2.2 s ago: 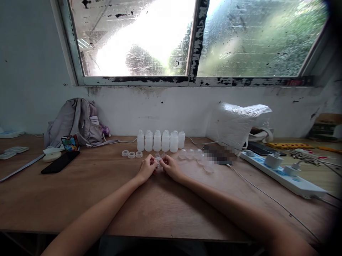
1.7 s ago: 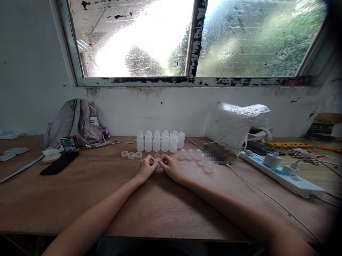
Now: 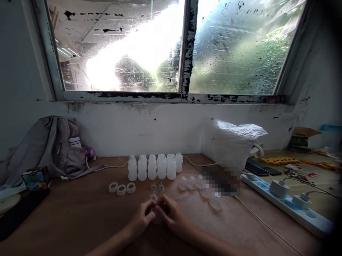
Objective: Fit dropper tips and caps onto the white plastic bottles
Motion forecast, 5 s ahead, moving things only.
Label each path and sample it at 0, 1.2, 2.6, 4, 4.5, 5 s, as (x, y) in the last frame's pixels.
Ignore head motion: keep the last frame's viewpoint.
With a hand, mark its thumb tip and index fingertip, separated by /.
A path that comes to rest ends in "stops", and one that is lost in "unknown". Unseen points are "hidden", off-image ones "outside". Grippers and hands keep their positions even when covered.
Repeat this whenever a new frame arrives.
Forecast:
white plastic screw ring: (156, 210) (158, 205) (171, 200) (168, 196) (171, 199) (172, 203)
clear silicone nipple tip: (156, 208) (157, 202) (171, 195) (167, 192) (171, 194) (172, 198)
white plastic bottle: hidden (171, 158) (173, 222) (167, 204) (169, 214) (170, 221)
left hand: (156, 215)/(160, 212) (156, 199)/(158, 204) (173, 200)/(172, 191) unknown
right hand: (158, 208)/(159, 211) (176, 155)/(173, 156) (174, 224)/(171, 200) (167, 199)/(163, 193) (169, 204)/(166, 194) (170, 213)/(166, 197)

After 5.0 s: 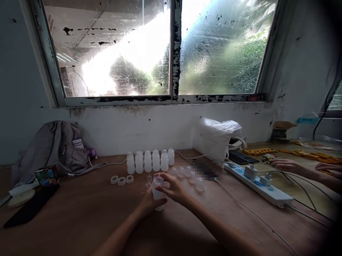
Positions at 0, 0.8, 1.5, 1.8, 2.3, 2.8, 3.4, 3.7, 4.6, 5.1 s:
white plastic screw ring: (159, 181) (162, 185) (163, 190) (163, 191) (160, 186) (158, 184) (159, 185) (160, 187) (165, 192) (166, 192)
clear silicone nipple tip: (159, 178) (163, 182) (165, 185) (165, 186) (162, 181) (159, 178) (160, 180) (162, 182) (167, 188) (167, 189)
white plastic bottle: (158, 196) (160, 197) (158, 205) (157, 206) (156, 203) (153, 199) (155, 201) (156, 202) (162, 214) (162, 201)
left hand: (166, 200)/(163, 186) (167, 205)/(165, 189) (164, 212)/(166, 201) (163, 213)/(165, 207) (162, 203)/(163, 198) (158, 201)/(161, 195) (161, 203)/(162, 196) (164, 206)/(165, 194) (169, 216)/(171, 208) (165, 207)/(163, 191)
right hand: (157, 188)/(155, 178) (163, 191)/(157, 182) (168, 195)/(159, 184) (170, 195)/(160, 184) (164, 186)/(157, 183) (166, 183)/(159, 179) (165, 185)/(159, 177) (163, 187)/(159, 185) (161, 193)/(160, 194) (161, 198)/(158, 192)

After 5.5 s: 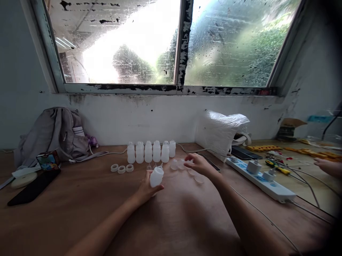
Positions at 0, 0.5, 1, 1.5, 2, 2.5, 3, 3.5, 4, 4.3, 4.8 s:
white plastic screw ring: (159, 172) (162, 173) (165, 173) (166, 172) (166, 174) (165, 173) (163, 175) (163, 177) (168, 144) (167, 126) hidden
clear silicone nipple tip: (160, 167) (164, 168) (169, 170) (170, 169) (171, 172) (170, 171) (168, 174) hidden hidden hidden hidden
white plastic bottle: (156, 180) (158, 182) (156, 179) (156, 177) (156, 178) (156, 178) (153, 177) (154, 179) (158, 149) (163, 132) (164, 146)
clear dome cap: (192, 172) (192, 168) (174, 167) (173, 169) (173, 172) (172, 171) (169, 174) (169, 175) (172, 140) (168, 122) hidden
left hand: (163, 187)/(156, 175) (164, 188)/(161, 174) (161, 183)/(156, 175) (160, 183)/(155, 174) (162, 185)/(156, 174) (161, 184)/(156, 175) (157, 184)/(153, 175) (157, 185)/(153, 175) (150, 172)/(144, 158) (145, 173)/(146, 166) (147, 178)/(148, 171)
right hand: (184, 165)/(185, 163) (187, 170)/(188, 167) (181, 168)/(176, 161) (177, 171)/(175, 166) (174, 169)/(172, 170) (175, 175)/(170, 166) (169, 173)/(164, 169) (167, 175)/(163, 170) (172, 142)/(170, 138) (168, 123)/(170, 119) (164, 141)/(164, 138)

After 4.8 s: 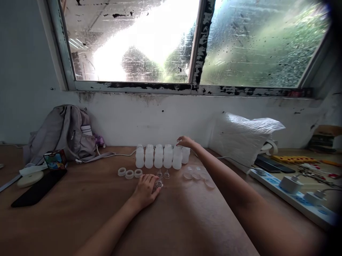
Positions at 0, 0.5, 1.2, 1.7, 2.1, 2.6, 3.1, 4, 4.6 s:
white plastic screw ring: (138, 174) (138, 174) (138, 174) (153, 182) (159, 189) (158, 189) (158, 190) (163, 189) (163, 189)
left hand: (160, 188)/(161, 180) (156, 183)/(156, 177) (146, 182)/(146, 180) (156, 187)/(157, 180) (161, 196)/(163, 183) (160, 195)/(163, 185) (160, 190)/(160, 187) (161, 187)/(160, 180) (162, 195)/(164, 187)
right hand: (177, 145)/(177, 142) (176, 144)/(177, 142) (161, 197)/(156, 181) (163, 201)/(155, 197) (172, 192)/(165, 194) (169, 195)/(162, 197) (170, 194)/(162, 196) (168, 188)/(165, 186) (169, 195)/(164, 187)

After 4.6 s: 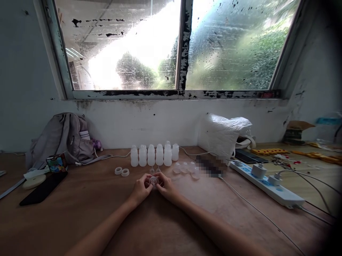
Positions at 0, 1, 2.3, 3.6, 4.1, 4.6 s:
white plastic screw ring: (153, 181) (154, 181) (151, 179) (148, 182) (146, 180) (145, 179)
clear silicone nipple tip: (153, 180) (154, 180) (151, 178) (149, 181) (146, 177) (145, 176)
left hand: (152, 184)/(153, 178) (153, 180)/(154, 179) (151, 179)/(152, 177) (151, 184)/(152, 180) (147, 177)/(147, 176) (146, 176)/(146, 176)
right hand: (158, 184)/(153, 178) (156, 181)/(153, 179) (157, 177)/(155, 172) (154, 175)/(154, 176) (163, 141)/(161, 140) (163, 147)/(161, 145)

